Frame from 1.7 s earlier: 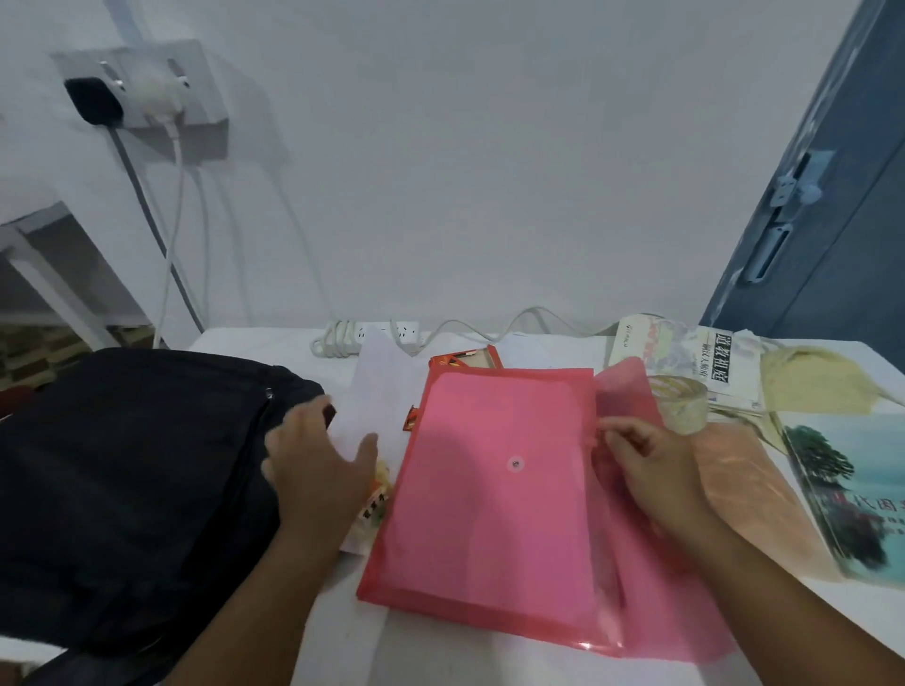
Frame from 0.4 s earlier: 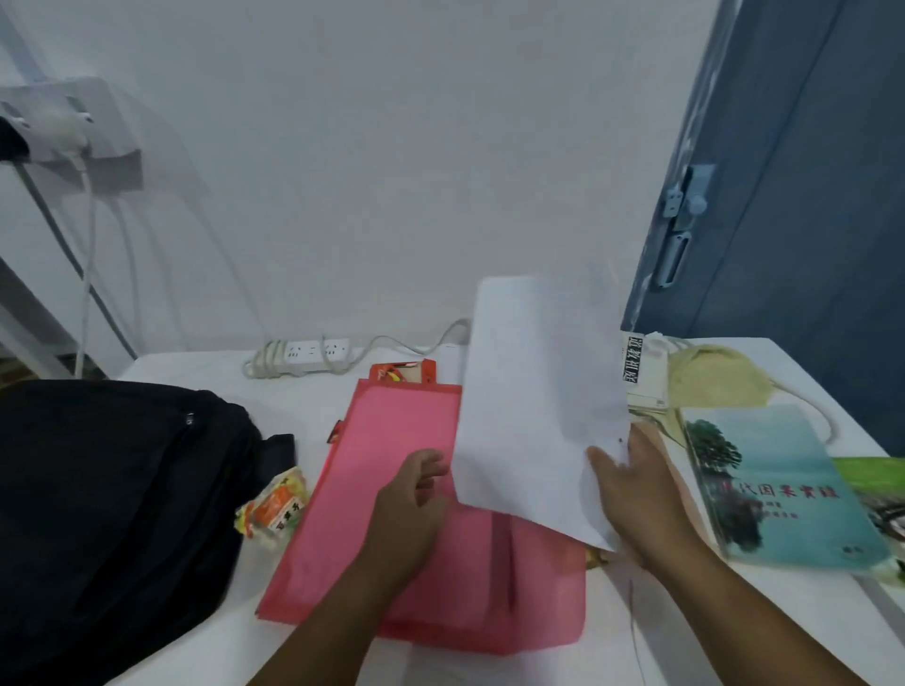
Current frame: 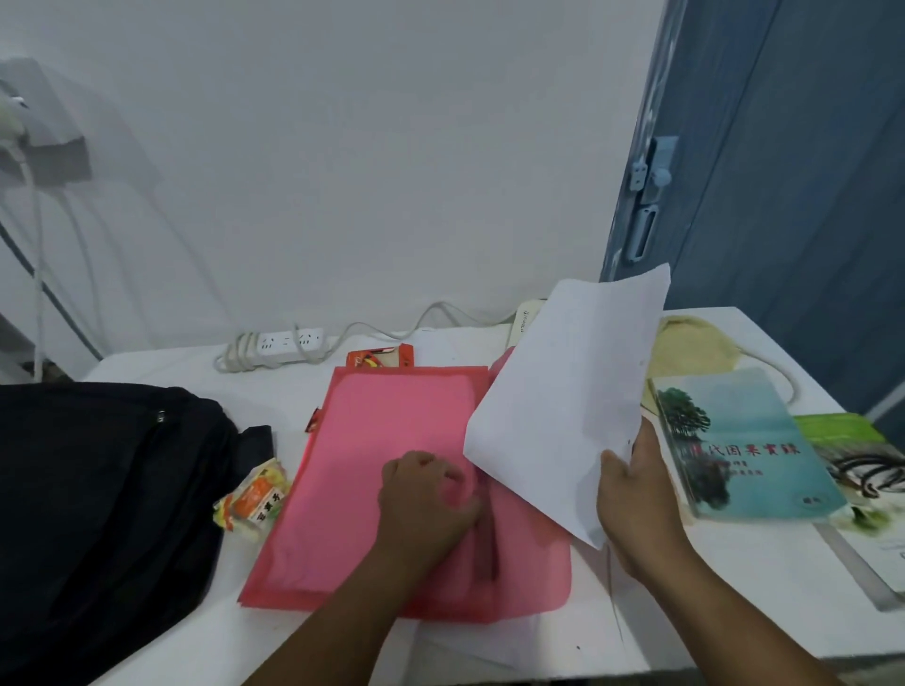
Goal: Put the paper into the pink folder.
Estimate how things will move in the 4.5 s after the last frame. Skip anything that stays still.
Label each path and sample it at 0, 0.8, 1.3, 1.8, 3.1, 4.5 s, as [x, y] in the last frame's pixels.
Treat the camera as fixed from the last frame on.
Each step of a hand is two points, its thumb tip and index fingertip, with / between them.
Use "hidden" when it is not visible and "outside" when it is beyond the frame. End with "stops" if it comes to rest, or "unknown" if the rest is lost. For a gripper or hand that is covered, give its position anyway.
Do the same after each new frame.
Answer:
white paper sheet: [568, 403] [523, 461] [537, 460] [538, 464] [532, 469] [483, 461]
left hand: [481, 497]/[462, 484] [444, 464]/[448, 458] [452, 469]/[451, 459] [458, 482]/[458, 469] [457, 470]/[456, 456] [370, 450]/[378, 441]
right hand: [610, 455]/[622, 400] [581, 502]/[531, 451] [582, 474]/[557, 456] [584, 471]/[559, 446] [478, 508]/[470, 459] [401, 519]/[440, 505]

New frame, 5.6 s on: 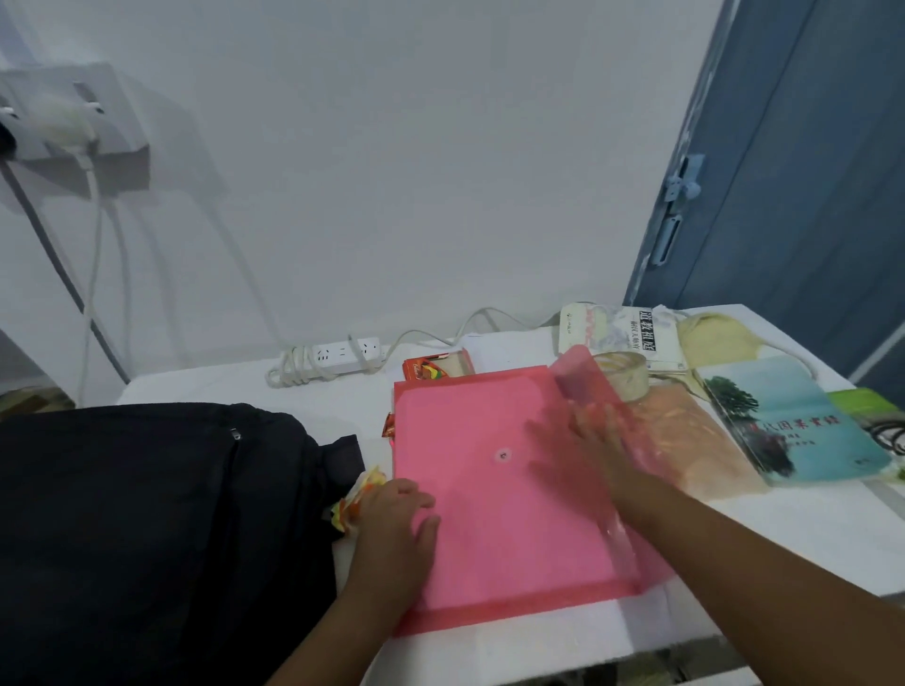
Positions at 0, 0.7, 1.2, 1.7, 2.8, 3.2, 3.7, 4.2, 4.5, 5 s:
pink plastic folder: [506, 492] [485, 501] [348, 495] [305, 503] [312, 471] [312, 471] [333, 507] [322, 548] [344, 490] [340, 485]
white paper sheet: [506, 351] [506, 351] [506, 351] [506, 351] [486, 336] [516, 235] [431, 244] [360, 427] [483, 397] [508, 380]
left hand: [431, 515]/[431, 512] [393, 473]/[386, 448] [259, 472]/[218, 432] [409, 374]/[405, 353] [490, 373]/[463, 381] [480, 375]/[465, 369] [345, 430]/[351, 417] [270, 471]/[273, 457] [353, 478]/[355, 468] [424, 496]/[434, 473]
right hand: [533, 474]/[537, 419] [527, 425]/[535, 383] [443, 458]/[433, 419] [514, 377]/[518, 357] [531, 347]/[565, 344] [572, 274]/[565, 263] [519, 255]/[508, 242] [426, 399]/[415, 382] [533, 400]/[544, 381] [547, 399]/[561, 358]

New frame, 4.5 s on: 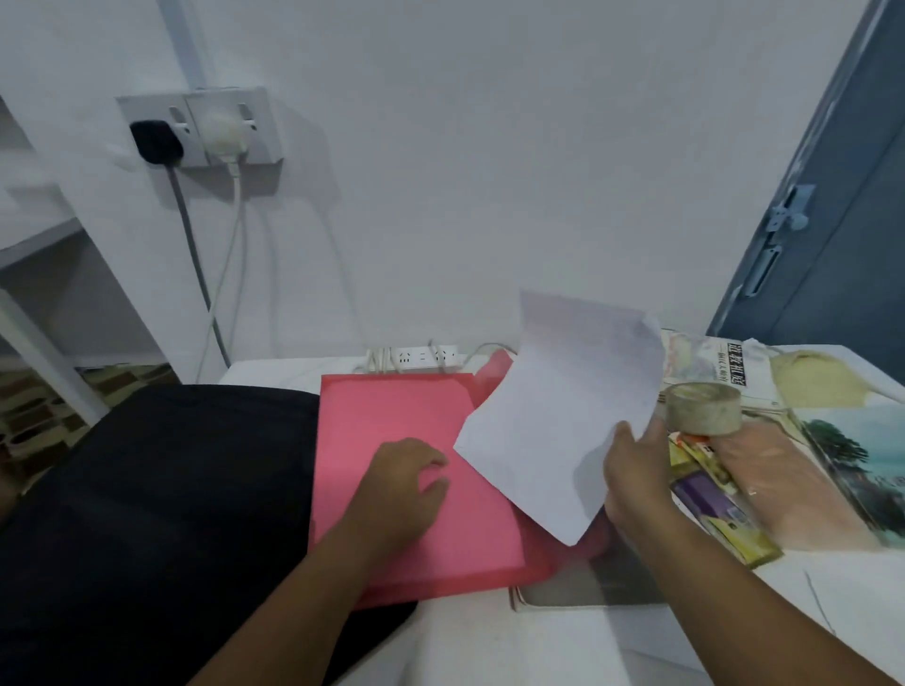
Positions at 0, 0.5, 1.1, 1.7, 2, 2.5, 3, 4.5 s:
pink plastic folder: [424, 488] [415, 484] [397, 486] [408, 479] [415, 476] [424, 472] [444, 485] [463, 490]
white paper sheet: [568, 413] [607, 395] [610, 397] [599, 396] [564, 426] [584, 436] [551, 465] hidden
left hand: [443, 476]/[442, 467] [504, 504]/[513, 484] [518, 503]/[483, 464] [504, 450]/[483, 425] [515, 442]/[498, 417] [514, 442]/[504, 416] [534, 463]/[531, 438] [408, 467]/[383, 444]
right hand: [624, 421]/[635, 404] [641, 422]/[658, 381] [643, 409]/[639, 358] [628, 397]/[616, 342] [583, 416]/[562, 367] [540, 457]/[528, 401] [516, 518]/[489, 483] unknown

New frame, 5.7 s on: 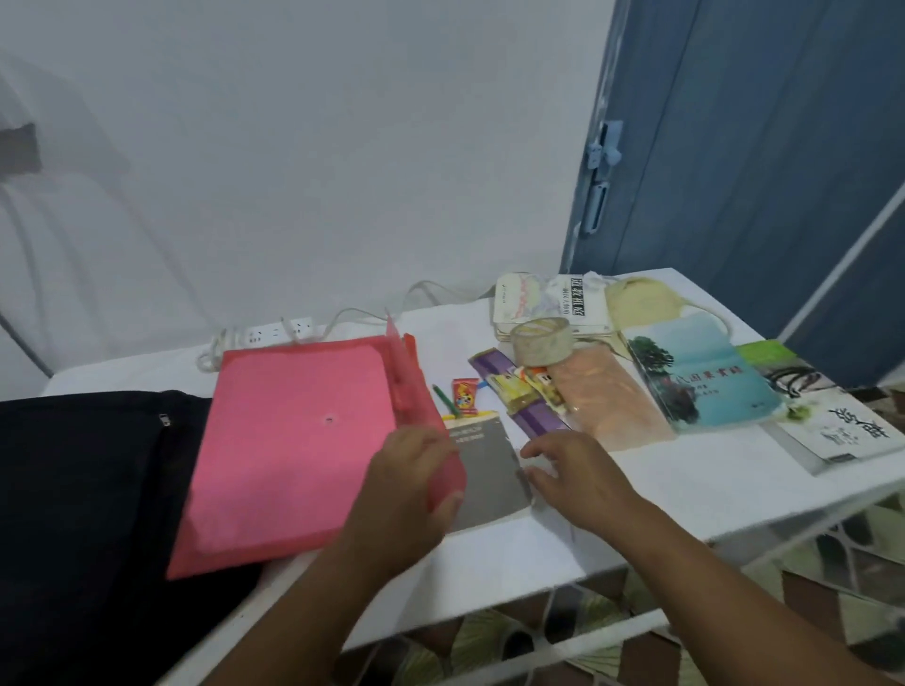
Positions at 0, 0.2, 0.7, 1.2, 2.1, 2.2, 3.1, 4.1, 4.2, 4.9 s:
white paper sheet: [534, 516] [534, 516] [534, 516] [518, 508] [488, 330] [488, 301] [439, 408] [468, 347] [463, 349] [466, 358]
grey book: [481, 474] [481, 474] [472, 458] [477, 451] [431, 405] [462, 429] hidden [479, 438] stops
left hand: [461, 501]/[458, 448] [508, 548]/[488, 451] [459, 471]/[470, 431] [445, 510]/[446, 504] [425, 438]/[434, 437] [449, 461]/[455, 460] [364, 374]/[373, 378] [377, 413]/[370, 405] [366, 412]/[364, 396] [368, 400]/[368, 390]
right hand: [523, 469]/[520, 450] [531, 557]/[531, 462] [541, 517]/[553, 471] [531, 486]/[537, 480] [577, 248]/[583, 237] [581, 232]/[597, 218] [464, 360]/[468, 361] [499, 376]/[506, 350] [501, 379]/[508, 353] [518, 364]/[502, 329]

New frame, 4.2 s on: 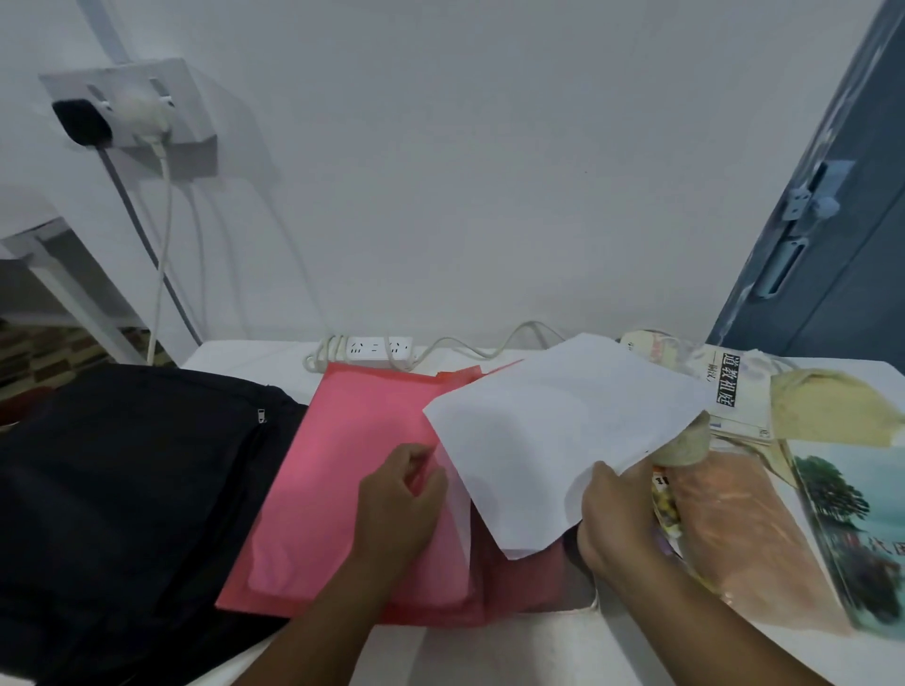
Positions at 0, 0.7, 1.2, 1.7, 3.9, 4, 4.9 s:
pink plastic folder: [368, 495] [372, 485] [379, 484] [377, 491] [396, 506] [393, 500] [435, 542]
white paper sheet: [559, 431] [558, 452] [511, 486] [504, 481] hidden hidden hidden
left hand: [434, 470]/[436, 451] [438, 459]/[441, 447] [444, 459]/[446, 446] [445, 467]/[448, 451] [311, 491]/[311, 469] [307, 495]/[308, 470] [352, 546]/[343, 520]
right hand: [600, 472]/[617, 440] [626, 465]/[615, 414] [546, 486]/[587, 386] [450, 553]/[422, 502] unknown

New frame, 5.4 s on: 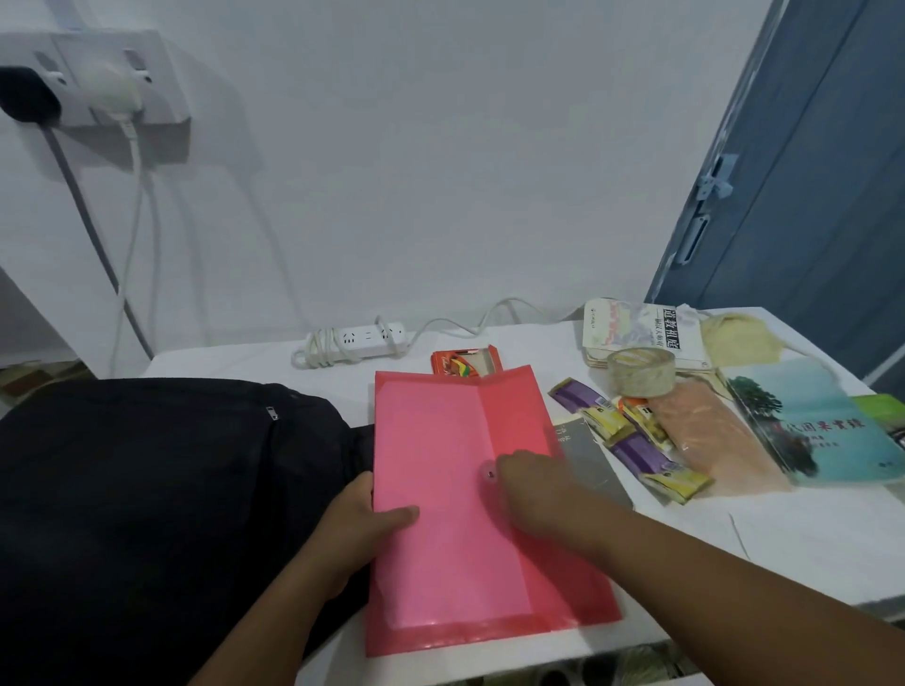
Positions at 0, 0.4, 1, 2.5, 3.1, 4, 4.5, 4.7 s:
left hand: [414, 515]/[406, 488] [414, 515]/[405, 487] [409, 516]/[405, 487] [477, 442]/[472, 449] [529, 483]/[532, 487] [476, 463]/[472, 460] [538, 477]/[537, 485] [544, 453]/[551, 458]
right hand: [521, 485]/[505, 474] [479, 484]/[489, 494] [497, 436]/[490, 433] [501, 462]/[505, 458] [521, 428]/[504, 432] [522, 444]/[510, 428] [520, 428]/[510, 425] [538, 398]/[516, 413]

